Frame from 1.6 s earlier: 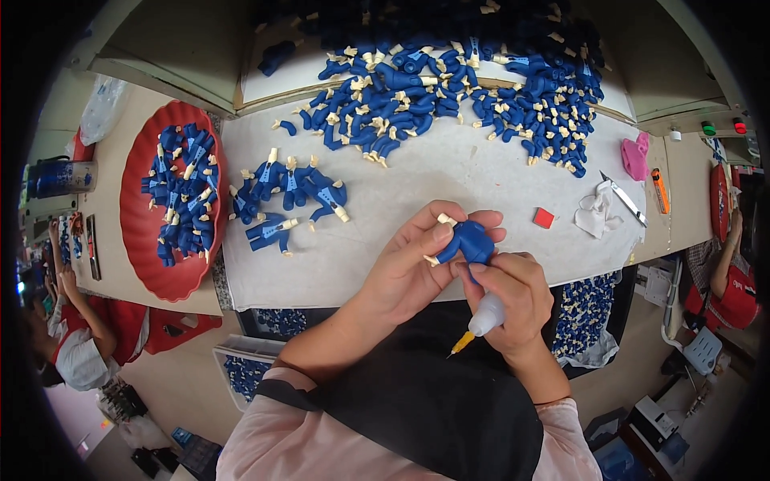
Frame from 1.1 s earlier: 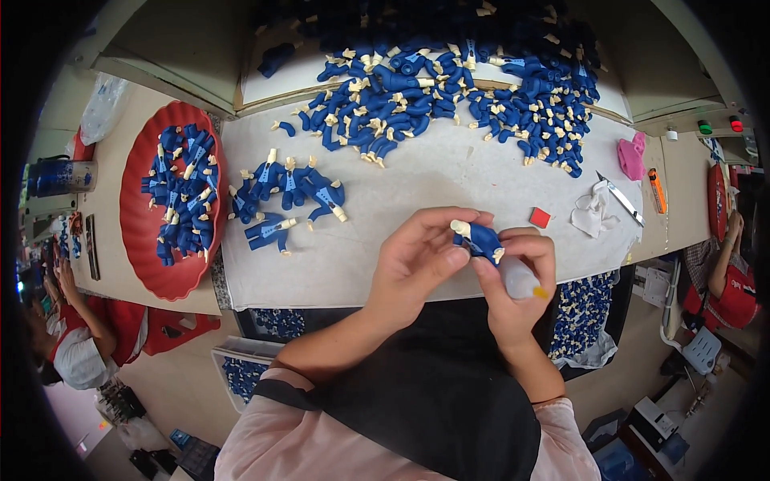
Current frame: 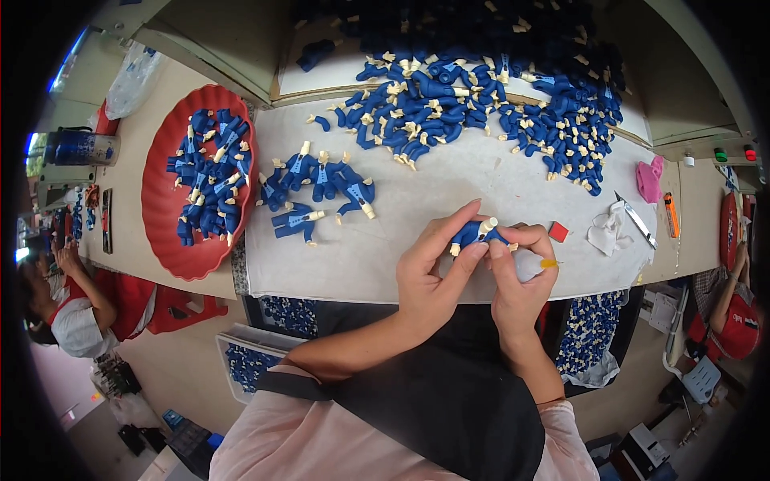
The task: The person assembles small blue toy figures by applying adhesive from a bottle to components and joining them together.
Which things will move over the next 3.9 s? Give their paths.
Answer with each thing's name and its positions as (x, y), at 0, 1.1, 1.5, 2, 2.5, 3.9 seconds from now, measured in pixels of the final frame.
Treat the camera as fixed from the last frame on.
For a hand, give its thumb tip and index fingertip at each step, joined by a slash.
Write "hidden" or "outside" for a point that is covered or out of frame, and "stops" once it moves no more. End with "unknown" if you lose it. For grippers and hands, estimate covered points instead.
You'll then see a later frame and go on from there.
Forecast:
glue bottle with yellow nozzle: (528, 265) (594, 270) (619, 271) (578, 319) (569, 258) (555, 269)
blue toy figure with two arms: (479, 234) (480, 252) (497, 256) (489, 255) (492, 259) (484, 257)
crumpled white tissue: (609, 231) (609, 231) (602, 232) (555, 266) (621, 228) (621, 228)
small red square piece: (558, 231) (558, 231) (558, 231) (556, 233) (553, 235) (518, 253)
left hand: (480, 251)/(473, 207) (474, 262)/(478, 236) (497, 270)/(501, 242) (492, 264)/(486, 236) (493, 269)/(493, 242) (488, 267)/(498, 243)
right hand: (490, 245)/(499, 237) (578, 253)/(588, 236) (602, 256)/(611, 236) (572, 282)/(580, 266) (556, 256)/(563, 234) (515, 263)/(523, 250)

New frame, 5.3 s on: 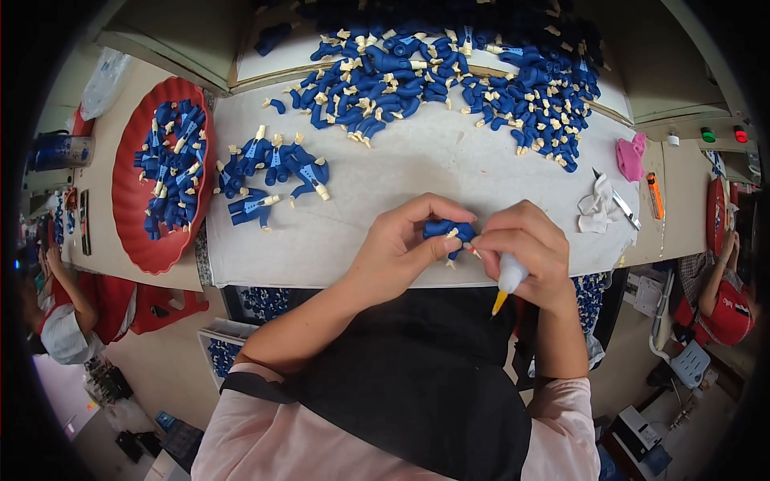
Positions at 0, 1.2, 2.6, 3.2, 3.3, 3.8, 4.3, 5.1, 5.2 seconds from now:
glue bottle with yellow nozzle: (510, 275) (556, 227) (526, 213) (585, 225) (593, 233) (549, 261) (553, 263) (584, 284) (573, 292)
blue toy figure with two arms: (448, 232) (430, 224) (443, 233) (301, 218) (299, 219) (290, 221) stops
left hand: (455, 243)/(467, 218) (442, 241)/(446, 215) (454, 248)/(445, 223) (304, 216)/(289, 191) (320, 212)/(311, 179) (301, 92)/(305, 78) (467, 3)/outside (441, 217)/(459, 179) (441, 224)/(464, 194)
right hand: (487, 245)/(494, 235) (534, 222)/(543, 212) (475, 234)/(484, 220) (561, 216)/(571, 203) (566, 217)/(578, 207) (520, 244)/(533, 242) (526, 261)/(561, 231) (576, 306)/(597, 272) (566, 323)/(594, 278)

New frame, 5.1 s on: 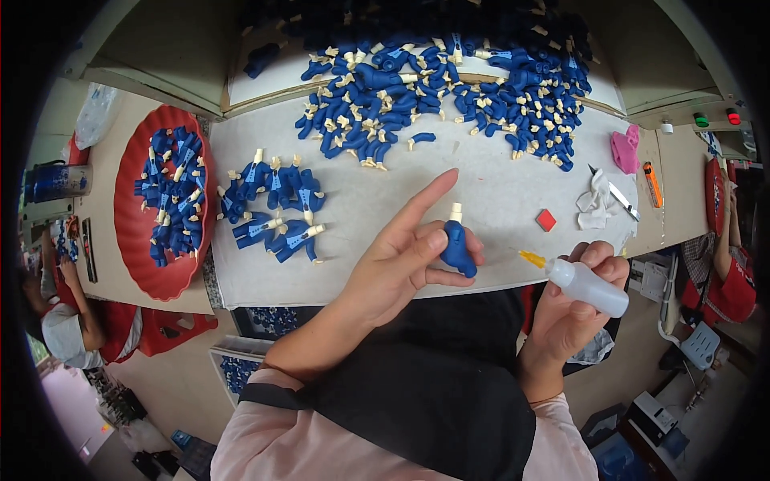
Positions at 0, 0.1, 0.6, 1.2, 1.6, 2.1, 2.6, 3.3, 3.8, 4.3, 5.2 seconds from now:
glue bottle with yellow nozzle: (584, 285) (574, 294) (522, 327) (519, 327) (519, 326) (514, 327) (509, 326) (514, 324) (514, 324) (514, 321) (567, 191)
blue toy torso with cream neck: (457, 247) (458, 249) (463, 257) (461, 257) (459, 257) (454, 248) (452, 242) (462, 259) (463, 260) (461, 259) (441, 245)
left hand: (440, 230)/(455, 189) (441, 237)/(461, 204) (446, 249)/(464, 232) unknown
right hand: (576, 307)/(597, 271) (567, 326)/(594, 278) (481, 351)/(548, 328) (478, 346)/(546, 329) (478, 341)/(544, 327) (475, 342)/(539, 328) (467, 347)/(528, 328) (471, 340)/(537, 325) (470, 339)/(536, 324) (473, 335)/(538, 320) (545, 196)/(561, 171)

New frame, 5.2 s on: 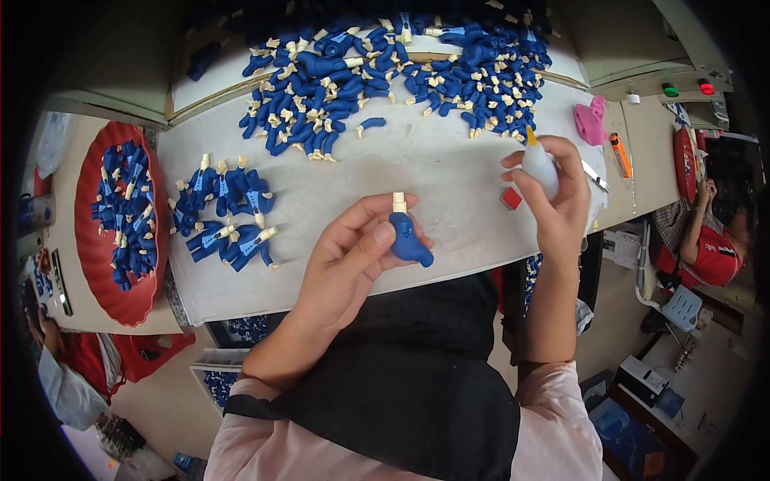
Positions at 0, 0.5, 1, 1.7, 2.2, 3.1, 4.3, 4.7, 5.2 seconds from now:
glue bottle with yellow nozzle: (539, 168) (505, 149) (527, 264) (516, 279) (504, 300) (464, 333) (473, 339) (471, 340) (472, 332)
blue toy torso with cream neck: (407, 236) (405, 233) (428, 243) (434, 250) (432, 255) (429, 246) (433, 261) (431, 263) (438, 255)
small blue toy arm: hidden hidden (459, 237) (449, 245) (443, 250) hidden (423, 272) (421, 274) (422, 259)
left hand: (385, 226)/(411, 201) (380, 221)/(404, 199) (409, 235)/(426, 221) (416, 240)/(432, 225) (417, 251)/(429, 231) (429, 269)/(439, 222) (411, 248)/(440, 230) unknown
right hand: (515, 175)/(531, 148) (486, 150)/(492, 130) (459, 254)/(471, 239) (451, 258)/(461, 249) (448, 266)/(458, 254) (444, 280)/(448, 269) (434, 297)/(449, 288) (433, 299)/(447, 290) (436, 289)/(449, 285)

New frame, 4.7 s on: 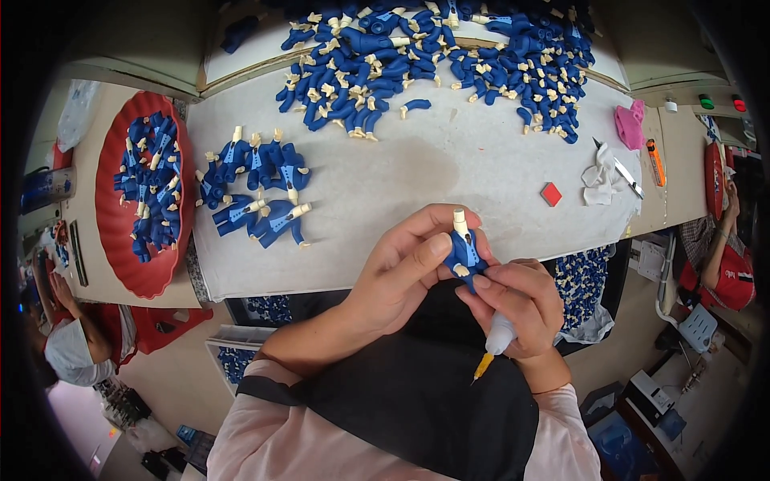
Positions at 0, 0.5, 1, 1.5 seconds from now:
glue bottle with yellow nozzle: (499, 334) (501, 326) (545, 275) (595, 300)
blue toy torso with cream neck: (464, 251) (473, 244) (454, 235) (463, 240)
small blue toy arm: (454, 262) (456, 246) (435, 231) (448, 224)
right hand: (463, 289)/(480, 281) (467, 279)/(482, 276) (522, 280)/(563, 252) (582, 329)/(613, 285)

